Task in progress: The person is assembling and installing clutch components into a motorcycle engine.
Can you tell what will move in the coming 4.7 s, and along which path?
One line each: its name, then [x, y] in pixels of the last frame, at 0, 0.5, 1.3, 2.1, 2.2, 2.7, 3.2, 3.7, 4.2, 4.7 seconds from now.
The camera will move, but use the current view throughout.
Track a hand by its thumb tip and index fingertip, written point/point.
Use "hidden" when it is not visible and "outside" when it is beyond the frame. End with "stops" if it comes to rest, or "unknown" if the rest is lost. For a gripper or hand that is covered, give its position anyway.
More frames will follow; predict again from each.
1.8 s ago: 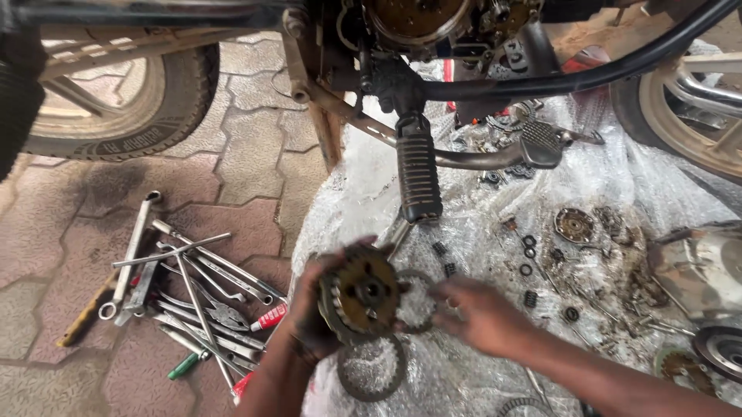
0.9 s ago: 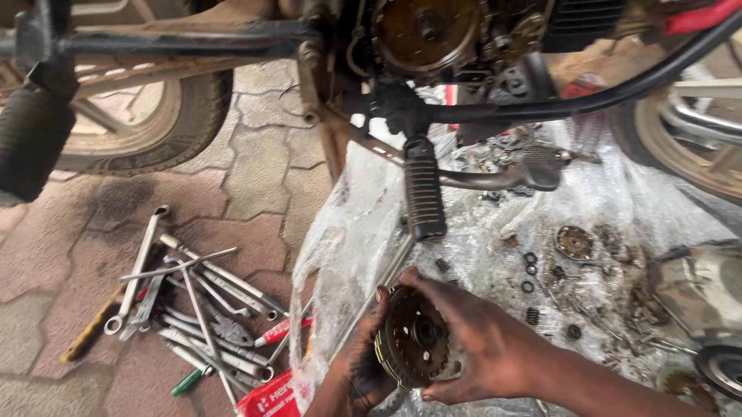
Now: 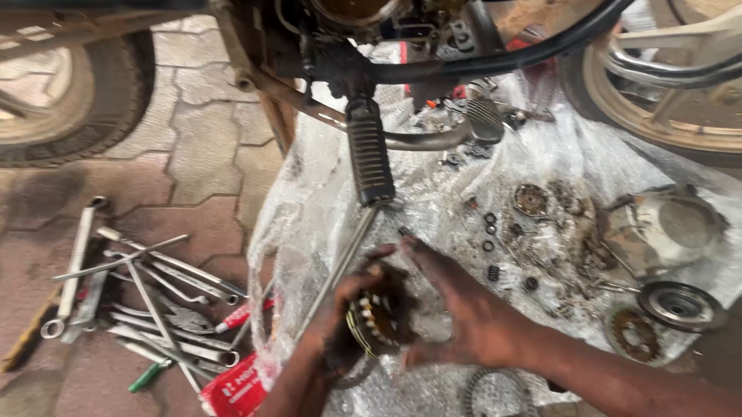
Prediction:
round splined clutch hub: [378, 313] [365, 309] [388, 334] [334, 289] [311, 279] [310, 285] [371, 318] [381, 321] [354, 304] [395, 338]
thin clutch plate ring: [351, 361] [351, 361] [351, 361] [351, 361] [350, 352] [392, 308] [371, 315] [377, 322] [344, 308] hidden
thin clutch plate ring: [496, 396] [496, 396] [496, 396] [496, 396] hidden hidden hidden hidden [453, 370] [412, 321]
left hand: [368, 267]/[394, 249] [343, 267]/[366, 254] [382, 289]/[401, 280] [293, 269]/[330, 247] [267, 264]/[294, 238] [269, 276]/[298, 239] [323, 300]/[369, 247] [362, 285]/[381, 244] [333, 269]/[346, 257] [381, 315]/[394, 277]
right hand: [412, 359]/[412, 254] [498, 376]/[492, 363] [495, 330]/[484, 320] [392, 300]/[388, 298] [371, 348]/[363, 306] [380, 362]/[384, 281] [384, 376]/[378, 270] [390, 378]/[382, 267] [437, 399]/[427, 359] [418, 380]/[407, 290]

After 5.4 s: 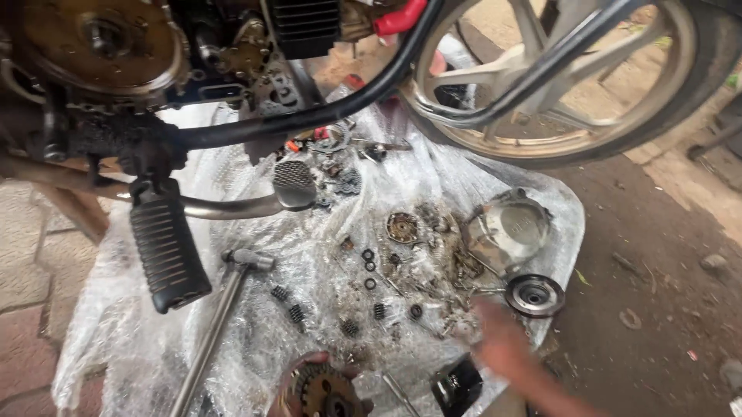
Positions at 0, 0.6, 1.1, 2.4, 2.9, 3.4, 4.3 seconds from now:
round splined clutch hub: [325, 396] [316, 397] outside [225, 411] [279, 403] [310, 413] outside
round clutch pressure plate: [507, 341] [512, 329] [330, 402] [202, 402] [263, 388] [294, 406] hidden
left hand: [306, 402]/[323, 354] [255, 368]/[301, 342] [243, 359]/[309, 328] [166, 353]/[232, 331] [222, 346]/[282, 344] [249, 353]/[296, 354] unknown
right hand: [461, 346]/[469, 312] [487, 328]/[511, 297] [369, 388]/[361, 330] outside/[426, 379] unknown

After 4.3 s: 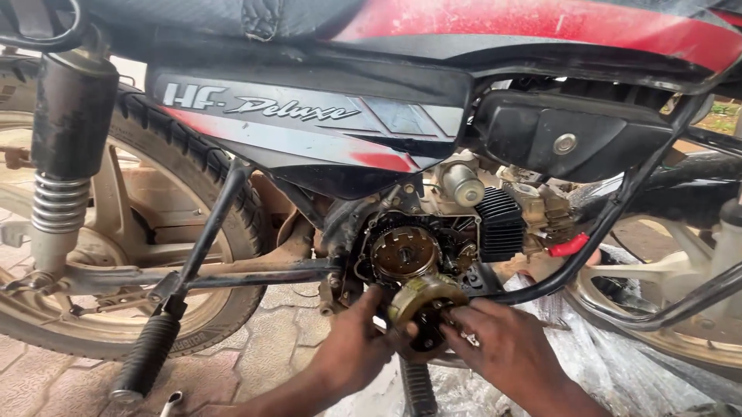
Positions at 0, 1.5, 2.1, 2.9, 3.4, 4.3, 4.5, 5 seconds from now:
round splined clutch hub: [427, 316] [410, 269] [407, 269] [408, 265] [402, 265] stops
round clutch pressure plate: [423, 292] [408, 249] hidden hidden hidden hidden hidden hidden
left hand: [412, 327]/[392, 300] [406, 296]/[393, 299] [402, 289]/[391, 287] [392, 289]/[391, 276] [401, 289]/[388, 278] [401, 290]/[384, 290] stops
right hand: [450, 331]/[450, 312] [427, 290]/[437, 290] [418, 281]/[431, 281] [414, 287]/[423, 279] [417, 283]/[424, 277] [414, 284]/[417, 268] [411, 282]/[412, 269] [409, 281]/[419, 279]

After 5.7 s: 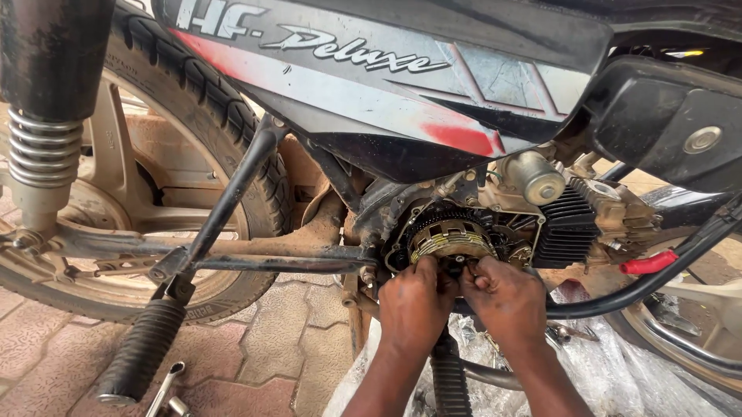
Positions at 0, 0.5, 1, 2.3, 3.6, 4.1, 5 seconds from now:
round splined clutch hub: [453, 255] [455, 252] [459, 254] [466, 245] [452, 255] stops
left hand: [452, 281]/[435, 273] [453, 278]/[437, 276] [456, 278]/[443, 268] [468, 271]/[452, 263] [433, 267]/[445, 272] [431, 271]/[445, 273] [446, 253]/[442, 260]
right hand: [468, 276]/[480, 276] [470, 275]/[481, 275] [470, 280]/[479, 278] [485, 271]/[492, 264] [471, 273]/[471, 255] [467, 269]/[470, 255] [474, 280]/[470, 278]

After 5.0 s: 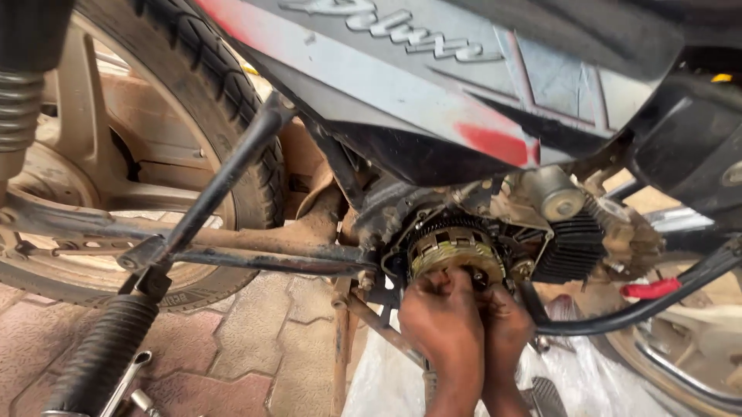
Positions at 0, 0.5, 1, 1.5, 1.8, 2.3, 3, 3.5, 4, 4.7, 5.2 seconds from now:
left hand: [454, 273]/[448, 280] [447, 265]/[447, 274] [445, 263]/[443, 271] [448, 263]/[442, 271] [445, 259]/[445, 267] [445, 257]/[449, 263] [542, 338]/[538, 336] outside outside outside unknown
right hand: [477, 300]/[473, 297] [476, 288]/[472, 287] [468, 285]/[469, 281] [470, 288]/[466, 283] [473, 285]/[471, 280] [469, 280]/[471, 281] outside unknown

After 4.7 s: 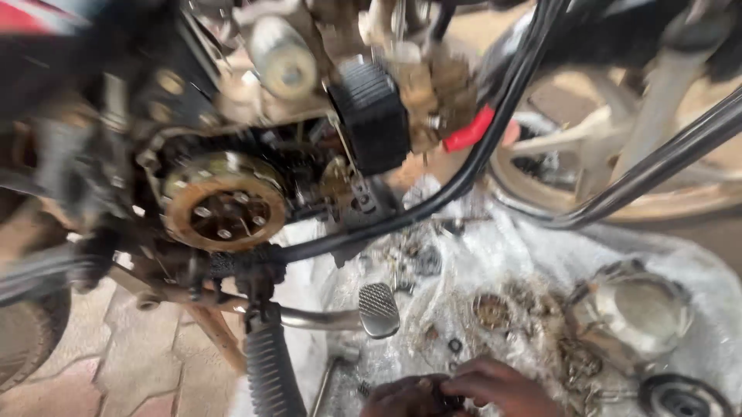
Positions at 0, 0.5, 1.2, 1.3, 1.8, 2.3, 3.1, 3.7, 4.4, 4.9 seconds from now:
right hand: [463, 406]/[448, 383] outside/[281, 377] [165, 273]/[195, 255] [169, 269]/[190, 254] [158, 267]/[171, 254] [160, 264]/[176, 248] [165, 271]/[185, 266] [191, 268]/[197, 279] [201, 256]/[207, 287] [145, 268]/[188, 266]

